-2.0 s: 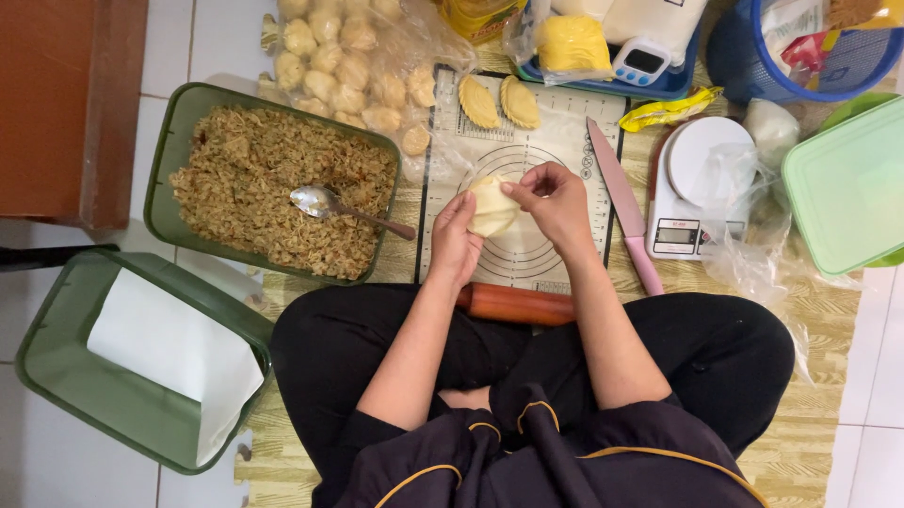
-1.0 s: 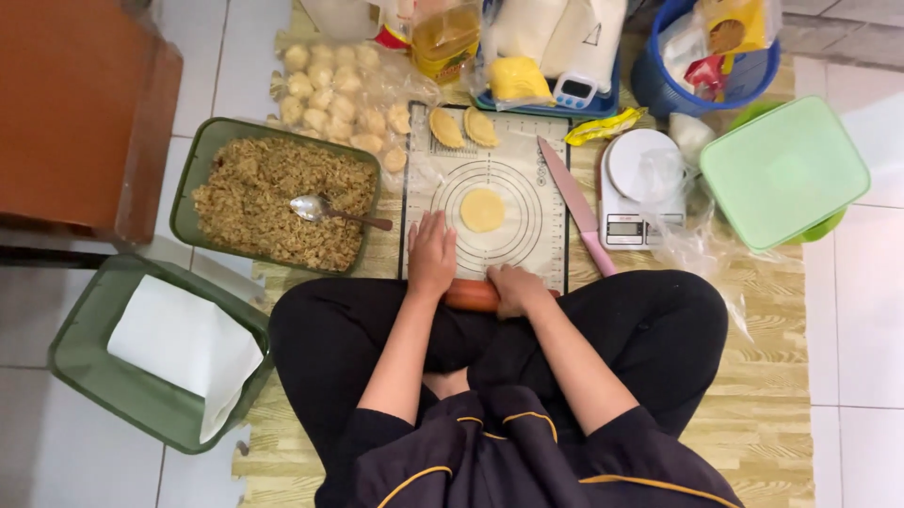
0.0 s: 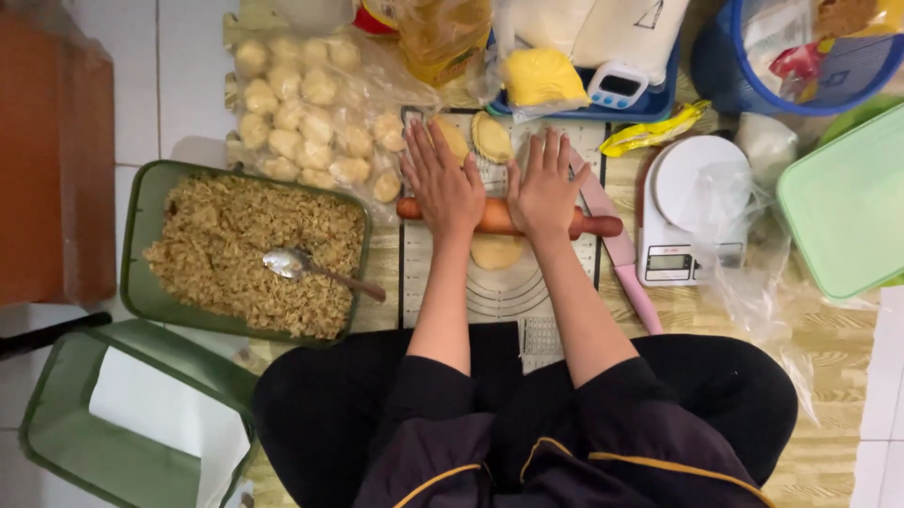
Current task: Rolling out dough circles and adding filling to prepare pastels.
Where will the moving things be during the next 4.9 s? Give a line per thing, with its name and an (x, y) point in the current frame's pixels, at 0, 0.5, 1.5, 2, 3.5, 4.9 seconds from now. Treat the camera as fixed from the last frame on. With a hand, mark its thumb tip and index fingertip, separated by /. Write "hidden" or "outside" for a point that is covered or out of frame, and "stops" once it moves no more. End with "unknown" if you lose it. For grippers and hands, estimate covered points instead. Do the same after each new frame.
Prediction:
round dough wrapper: (496, 243) (496, 243) (496, 243) hidden (483, 245) (493, 216)
wooden rolling pin: (508, 217) (514, 231) (510, 214) (508, 215) (512, 275) (494, 200)
left hand: (472, 156)/(430, 122) (461, 201)/(431, 170) (450, 178)/(430, 145) (458, 179)/(437, 149) (482, 295)/(470, 253) (444, 171)/(402, 143)
right hand: (511, 160)/(534, 137) (511, 203)/(531, 175) (502, 172)/(526, 140) (505, 184)/(530, 153) (510, 194)/(511, 188) (495, 167)/(517, 143)

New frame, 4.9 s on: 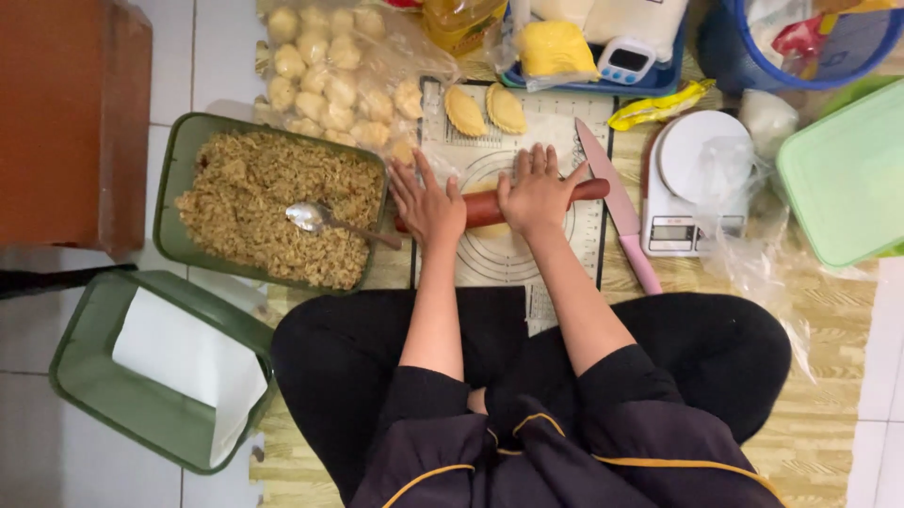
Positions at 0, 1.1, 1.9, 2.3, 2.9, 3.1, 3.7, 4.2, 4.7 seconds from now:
wooden rolling pin: (501, 206) (500, 202) (508, 228) (506, 237) (510, 224) (509, 217) (504, 224) (500, 237) (500, 206)
left hand: (453, 178)/(414, 151) (448, 160)/(413, 134) (479, 201)/(457, 176) (478, 226)/(460, 201) (469, 182)/(441, 153) (463, 155)/(427, 129) (443, 201)/(407, 175) (440, 235)/(411, 209) (435, 173)/(410, 141)
right hand: (503, 175)/(524, 153) (498, 155)/(524, 128) (541, 204)/(561, 185) (540, 228)/(567, 206) (531, 191)/(561, 175) (531, 167)/(565, 157) (519, 191)/(543, 171) (516, 220)/(540, 191) (494, 150)/(524, 124)

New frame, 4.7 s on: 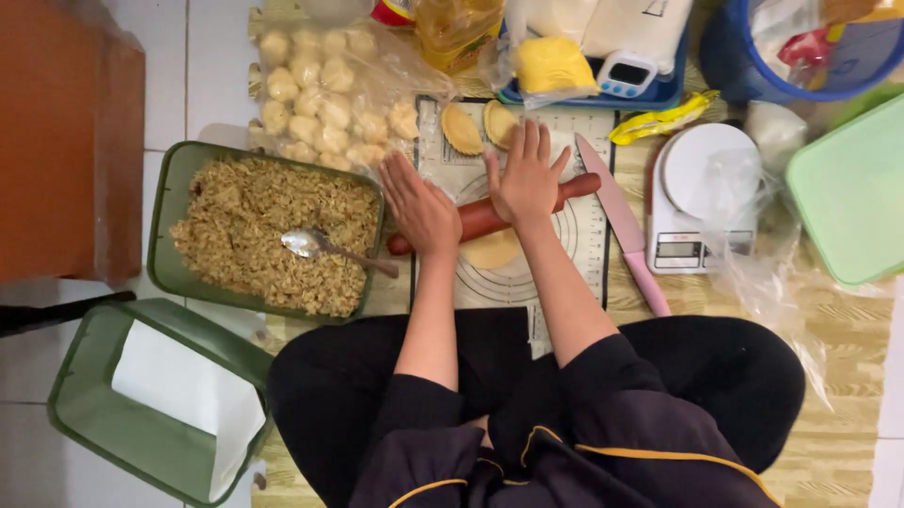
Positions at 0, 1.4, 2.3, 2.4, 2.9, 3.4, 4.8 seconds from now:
round dough wrapper: (490, 246) (490, 246) (490, 246) (490, 246) (490, 246) (490, 246) (477, 259)
wooden rolling pin: (494, 213) (504, 255) (502, 226) (501, 226) (501, 248) (506, 287) (505, 280)
left hand: (425, 181)/(398, 150) (479, 247)/(457, 216) (460, 160)/(427, 129) (455, 157)/(419, 129) (456, 226)/(429, 198) (490, 281)/(475, 267) (479, 271)/(477, 257)
right hand: (487, 155)/(518, 127) (542, 236)/(567, 216) (521, 158)/(544, 134) (520, 158)/(541, 133) (509, 219)/(526, 196) (529, 226)/(539, 189) (495, 214)/(499, 208)

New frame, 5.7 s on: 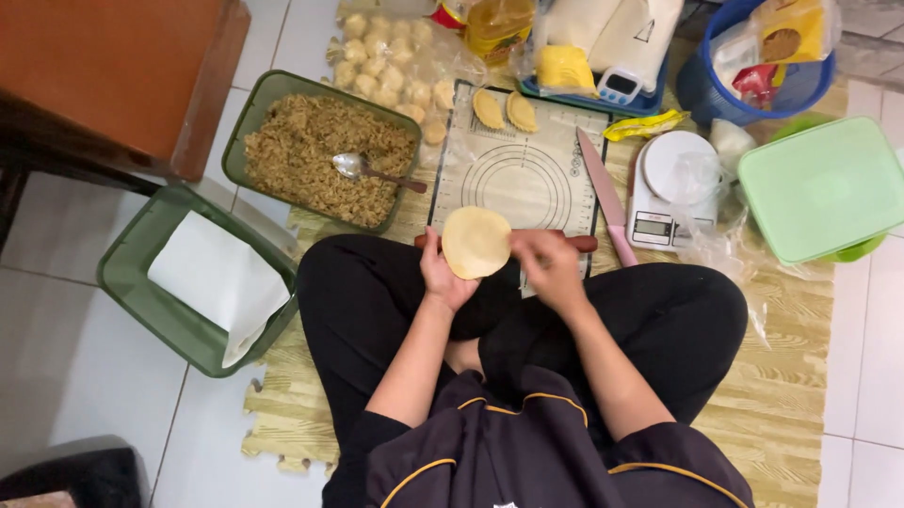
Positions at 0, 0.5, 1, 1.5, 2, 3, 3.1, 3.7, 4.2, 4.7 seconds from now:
round dough wrapper: (476, 241) (457, 231) (264, 116) (243, 113) (258, 119) (275, 125) (273, 129) (321, 113) (330, 118) (274, 134)
metal spoon: (376, 174) (376, 174) (376, 174) (381, 152) (368, 122) (397, 157) (401, 156) (357, 111) (347, 116) (375, 120)
left hand: (423, 229)/(462, 220) (432, 239)/(475, 195) (303, 147)/(321, 100) (305, 154)/(319, 119) (320, 158)/(330, 128) (328, 159)/(339, 133) (327, 160)/(337, 134) (356, 148)/(369, 123) (362, 148)/(375, 125) (354, 154)/(366, 132)
right hand: (508, 244)/(509, 240) (508, 238)/(516, 228) (511, 243)/(518, 233) (431, 179)/(437, 162) (439, 148)/(429, 151) (456, 153)/(447, 157) (463, 152)/(455, 156) (432, 140)/(423, 141) (426, 153)/(420, 159) (460, 139)/(449, 139)

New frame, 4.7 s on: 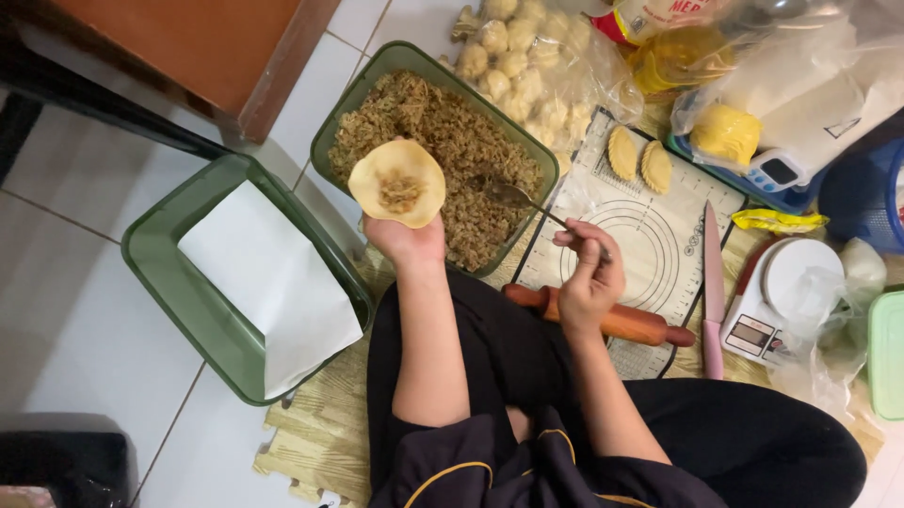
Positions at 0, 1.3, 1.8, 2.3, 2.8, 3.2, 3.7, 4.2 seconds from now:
round dough wrapper: (397, 183) (402, 179) (475, 185) (475, 183) (473, 183) stops
metal spoon: (545, 213) (546, 224) (541, 211) (539, 211) (539, 226) (553, 209) (530, 215) (567, 236)
right hand: (615, 240)/(597, 230) (604, 222)/(588, 224) (587, 249)/(567, 242) (592, 269)/(573, 254) (581, 268)/(564, 256) (599, 265)/(577, 252) (572, 260)/(553, 252) (618, 258)/(606, 253)

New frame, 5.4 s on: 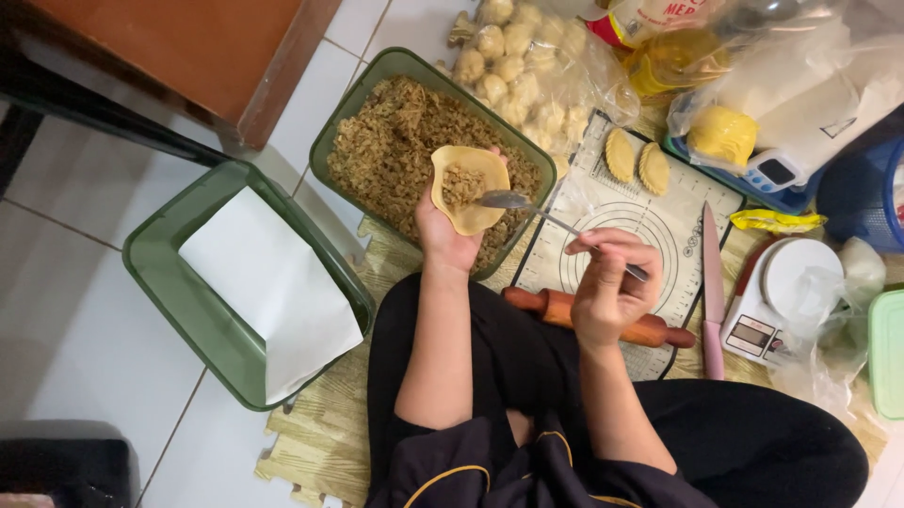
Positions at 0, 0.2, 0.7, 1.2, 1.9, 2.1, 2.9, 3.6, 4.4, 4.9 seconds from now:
round dough wrapper: (469, 189) (465, 188) (471, 187) (465, 186) (469, 187) (455, 185) (466, 186) (470, 186) (404, 190) (406, 188)
metal spoon: (559, 224) (553, 230) (554, 224) (565, 228) (541, 226) (572, 223) (555, 230) (554, 229) (549, 206) (523, 223)
left hand: (436, 163)/(468, 146) (433, 162)/(467, 145) (432, 162)/(469, 143) (433, 162)/(477, 144) (433, 163)/(475, 145) (430, 162)/(471, 143) (431, 163)/(471, 143) (430, 163)/(466, 143) (365, 188)/(384, 156) (365, 187)/(381, 155)
right hand: (619, 250)/(607, 249) (606, 250)/(594, 249) (615, 239)/(602, 240) (620, 244)/(605, 245) (594, 249)/(581, 248) (636, 253)/(619, 249) (610, 260)/(594, 258) (608, 254)/(594, 253) (614, 229)/(593, 224) (567, 223)/(548, 223)

